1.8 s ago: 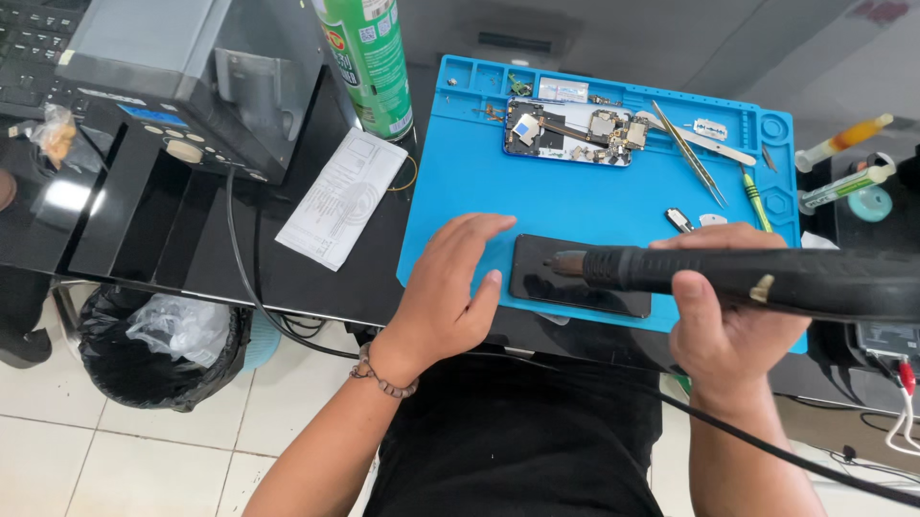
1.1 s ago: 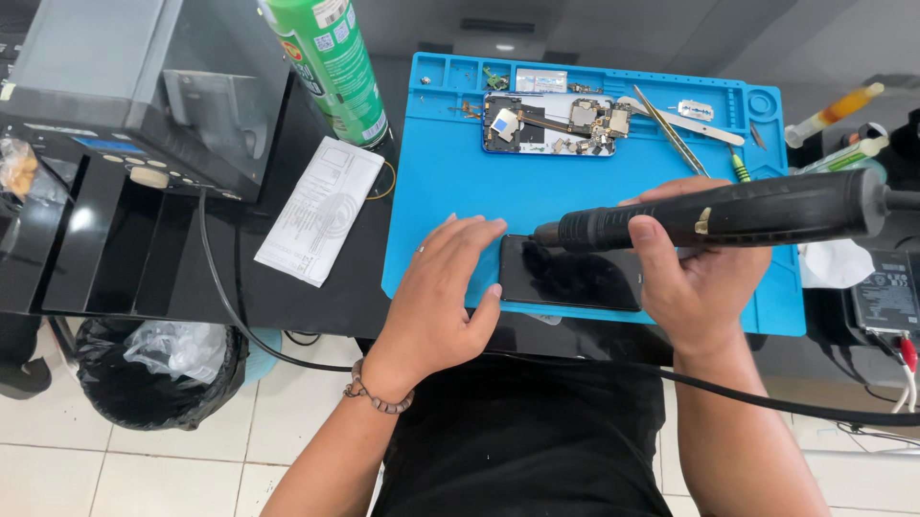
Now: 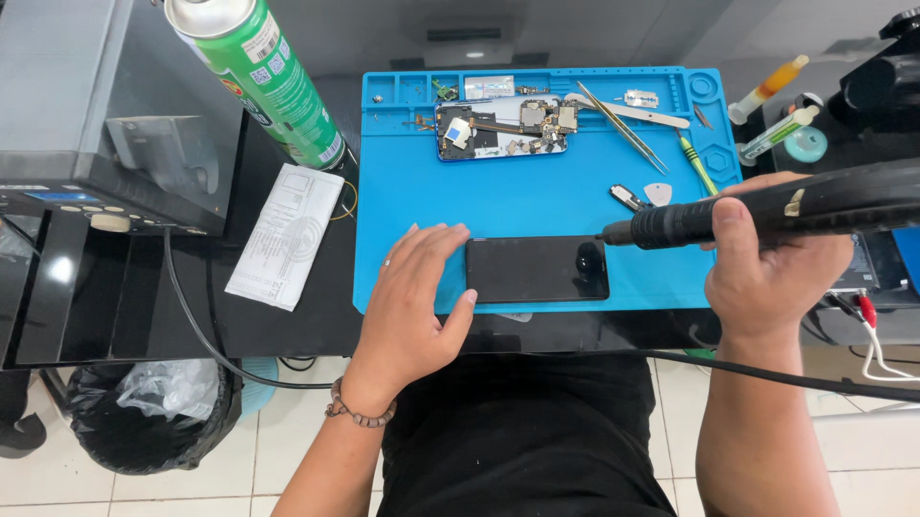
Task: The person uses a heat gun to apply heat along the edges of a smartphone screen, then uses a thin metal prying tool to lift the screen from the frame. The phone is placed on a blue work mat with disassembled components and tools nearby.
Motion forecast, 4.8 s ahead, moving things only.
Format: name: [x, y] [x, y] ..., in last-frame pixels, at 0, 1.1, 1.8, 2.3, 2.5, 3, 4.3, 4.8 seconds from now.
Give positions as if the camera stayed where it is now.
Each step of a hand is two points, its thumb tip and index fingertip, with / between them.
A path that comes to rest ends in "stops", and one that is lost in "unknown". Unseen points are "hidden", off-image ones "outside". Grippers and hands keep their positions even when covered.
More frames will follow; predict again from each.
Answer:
black heat gun: [769, 210] [752, 259] [607, 257] [593, 205] [600, 198] [693, 189] [672, 200] [681, 236]
black smartphone screen: [536, 269] [536, 269] [536, 269] [536, 269] [536, 269] [536, 269] [515, 255] [510, 253]
left hand: [470, 291]/[469, 233] [465, 290]/[467, 232] [439, 306]/[465, 234] [441, 306]/[463, 231] [447, 307]/[467, 231] [493, 315]/[480, 234] [422, 293]/[432, 224] [420, 293]/[433, 225]
right hand: [729, 196]/[721, 202] [707, 250]/[704, 249] [562, 251]/[562, 246] [551, 198]/[556, 196] [557, 191]/[565, 189] [649, 186]/[649, 189] [619, 201]/[619, 176] [627, 240]/[624, 217]

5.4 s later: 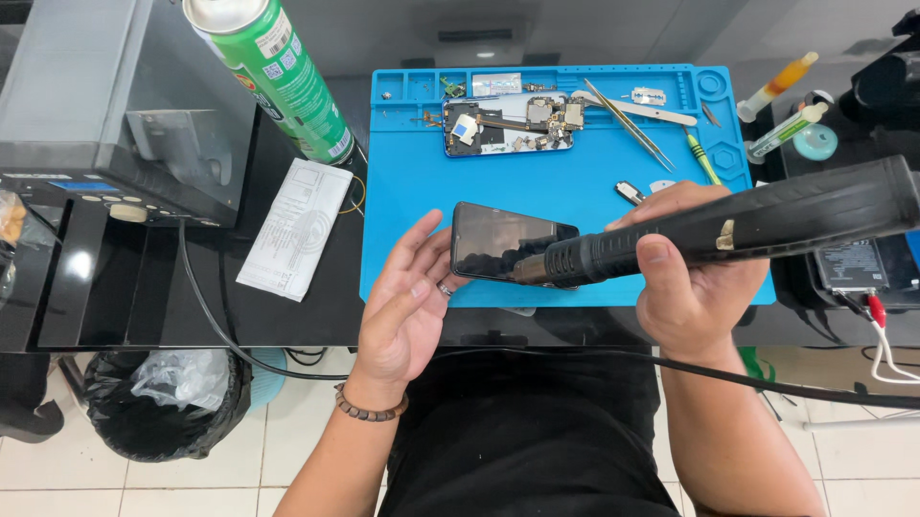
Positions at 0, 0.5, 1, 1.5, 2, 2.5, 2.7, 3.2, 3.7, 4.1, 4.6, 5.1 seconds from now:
black heat gun: [700, 236] [740, 244] [755, 248] [762, 233] [759, 205] [720, 183] [692, 173] [644, 154] [626, 207] [639, 222] [691, 216] [744, 221]
black smartphone screen: [515, 244] [516, 246] [518, 247] [519, 245] [517, 245] [515, 246] [512, 246] [509, 248] [498, 242] [501, 234] [514, 244] [514, 222]
left hand: [424, 278]/[436, 215] [423, 280]/[436, 216] [429, 281]/[438, 215] [426, 280]/[438, 217] [427, 282]/[437, 216] [425, 280]/[437, 215] [425, 281]/[437, 215] [424, 279]/[433, 214] [422, 278]/[434, 215] [423, 273]/[435, 213] [462, 249]/[452, 203] [457, 231]/[445, 191]
right hand: [650, 236]/[654, 218] [690, 238]/[685, 232] [707, 240]/[704, 238] [716, 220]/[708, 224] [716, 193]/[710, 198] [677, 175]/[667, 176] [647, 165]/[636, 167] [593, 152]/[592, 145] [575, 214]/[580, 192] [592, 230]/[608, 202] [651, 218]/[661, 200] [721, 213]/[730, 204]

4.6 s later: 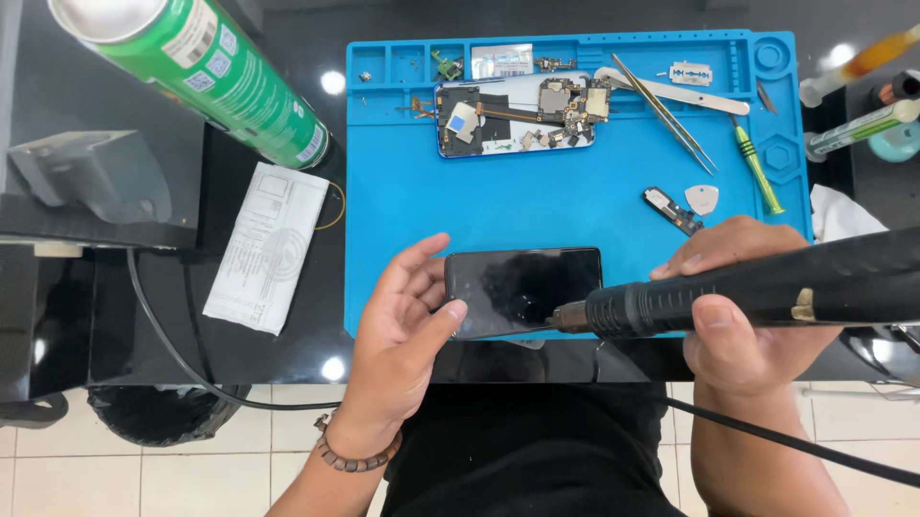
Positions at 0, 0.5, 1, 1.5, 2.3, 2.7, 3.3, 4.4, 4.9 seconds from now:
black heat gun: [755, 293] [818, 289] [763, 302] [701, 319] [788, 295] [801, 288] [730, 292] [671, 216] [740, 199]
black smartphone screen: [523, 290] [523, 261] stops
left hand: [460, 302]/[448, 238] [454, 276]/[439, 222] [430, 278]/[433, 227] [422, 281]/[432, 230] [424, 279]/[433, 229] [424, 279]/[433, 229] [422, 281]/[432, 230] [417, 286]/[430, 236] [433, 289]/[434, 235]
right hand: [701, 293]/[713, 259] [789, 280]/[798, 258] [713, 307]/[712, 267] [631, 329]/[629, 275] [756, 289]/[752, 257] [777, 278]/[781, 249] [680, 302]/[731, 233] [606, 222]/[626, 184] [688, 190]/[682, 174]

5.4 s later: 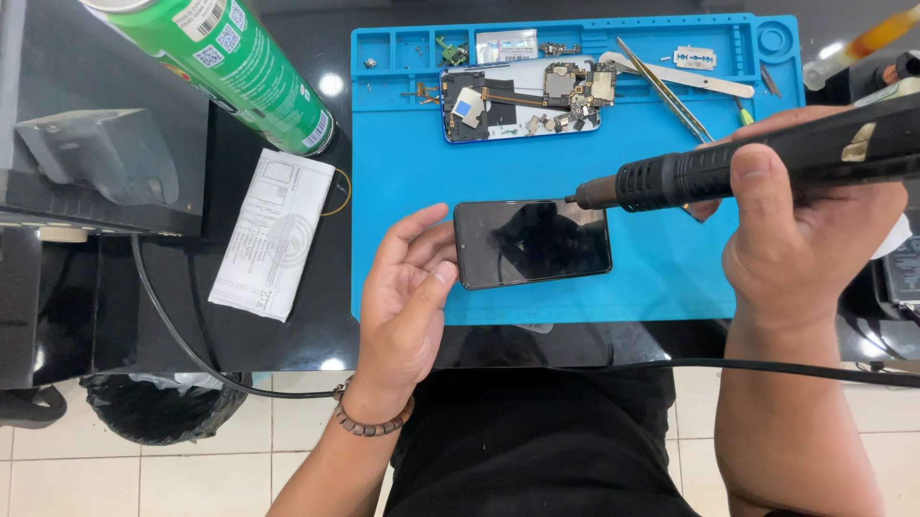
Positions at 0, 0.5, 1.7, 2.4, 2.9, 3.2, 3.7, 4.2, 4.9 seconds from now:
black heat gun: [791, 155] [814, 163] [831, 210] [802, 244] [763, 251] [740, 255] [711, 231] [698, 166] [739, 118]
black smartphone screen: [533, 241] [534, 241] [537, 242] [535, 241] [532, 238] [531, 237] [527, 227] [531, 240] [549, 225]
left hand: [447, 264]/[444, 210] [445, 263]/[445, 207] [445, 261]/[445, 209] [443, 264]/[443, 209] [435, 259]/[443, 210] [431, 257]/[442, 209] [429, 251]/[444, 205] [459, 240]/[461, 189] [470, 208]/[473, 159]
right hand: [744, 142]/[736, 143] [772, 141]/[765, 153] [793, 186]/[777, 192] [749, 239]/[741, 214] [697, 257]/[737, 204] [668, 265]/[684, 226] [631, 246]/[628, 203] [622, 190]/[615, 155] [672, 123]/[662, 107]

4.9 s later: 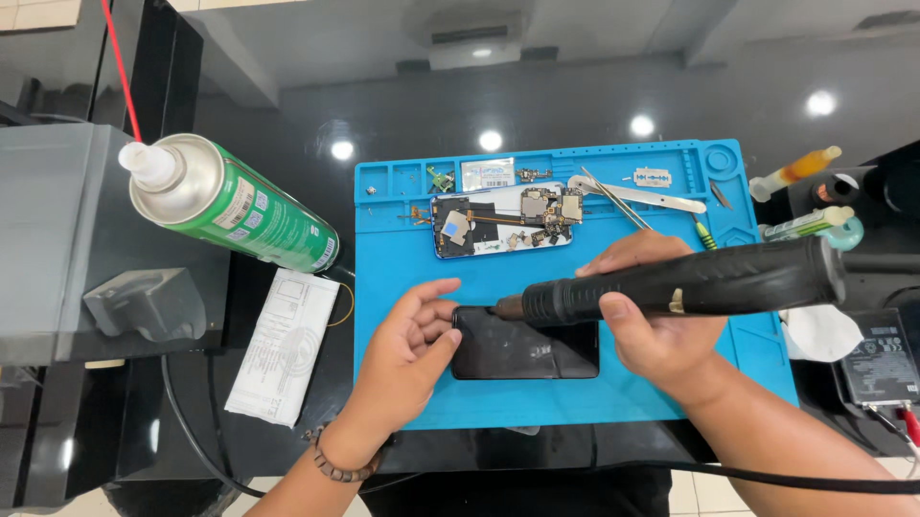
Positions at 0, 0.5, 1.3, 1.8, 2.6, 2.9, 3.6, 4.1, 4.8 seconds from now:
black heat gun: [661, 289] [717, 256] [721, 254] [739, 245] [718, 256] [717, 258] [681, 277] [676, 293] [735, 239]
black smartphone screen: [526, 345] [537, 306] [545, 300] [545, 303] [538, 300] [539, 302] [527, 291] [534, 290] [542, 300]
left hand: [456, 332]/[458, 286] [454, 305]/[463, 258] [475, 266]/[493, 252] [477, 273]/[488, 269] [468, 260]/[482, 257] [467, 260]/[483, 257] [449, 249]/[480, 255] stops
right hand: [606, 295]/[604, 268] [665, 243]/[665, 235] [671, 251]/[669, 233] [688, 238]/[692, 224] [669, 253]/[668, 233] [669, 256]/[668, 234] [629, 292]/[628, 255] [622, 312]/[614, 278] [678, 234]/[685, 220]

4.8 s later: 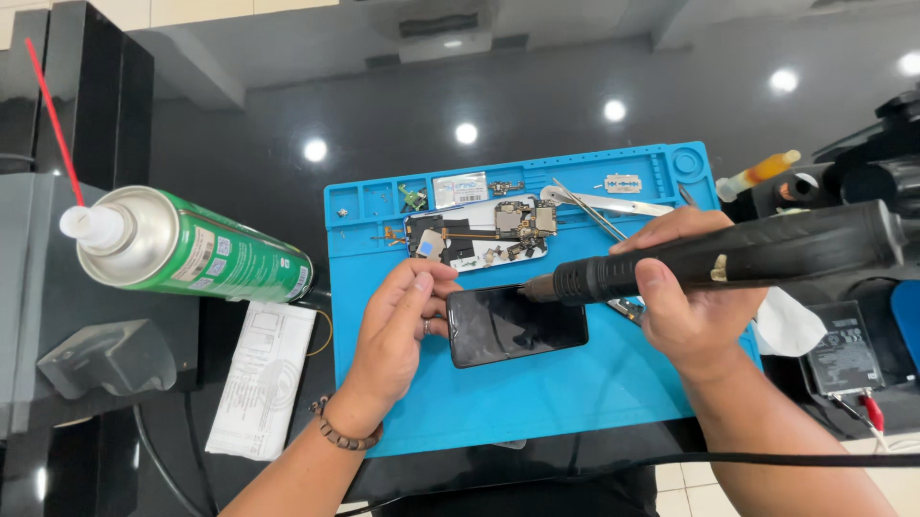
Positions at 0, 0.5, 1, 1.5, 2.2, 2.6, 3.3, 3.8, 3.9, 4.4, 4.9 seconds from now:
black heat gun: [697, 263] [737, 268] [770, 300] [752, 331] [656, 353] [677, 346] [716, 338] [735, 334] [739, 333] [752, 328] [751, 304]
right hand: [643, 261]/[649, 242] [676, 261]/[686, 246] [711, 292]/[709, 274] [694, 328]/[692, 303] [592, 367]/[592, 329] [619, 353]/[621, 320] [661, 341]/[663, 312] [683, 332]/[689, 304] [687, 329]/[692, 301] [706, 319]/[714, 298] [708, 289]/[718, 273]

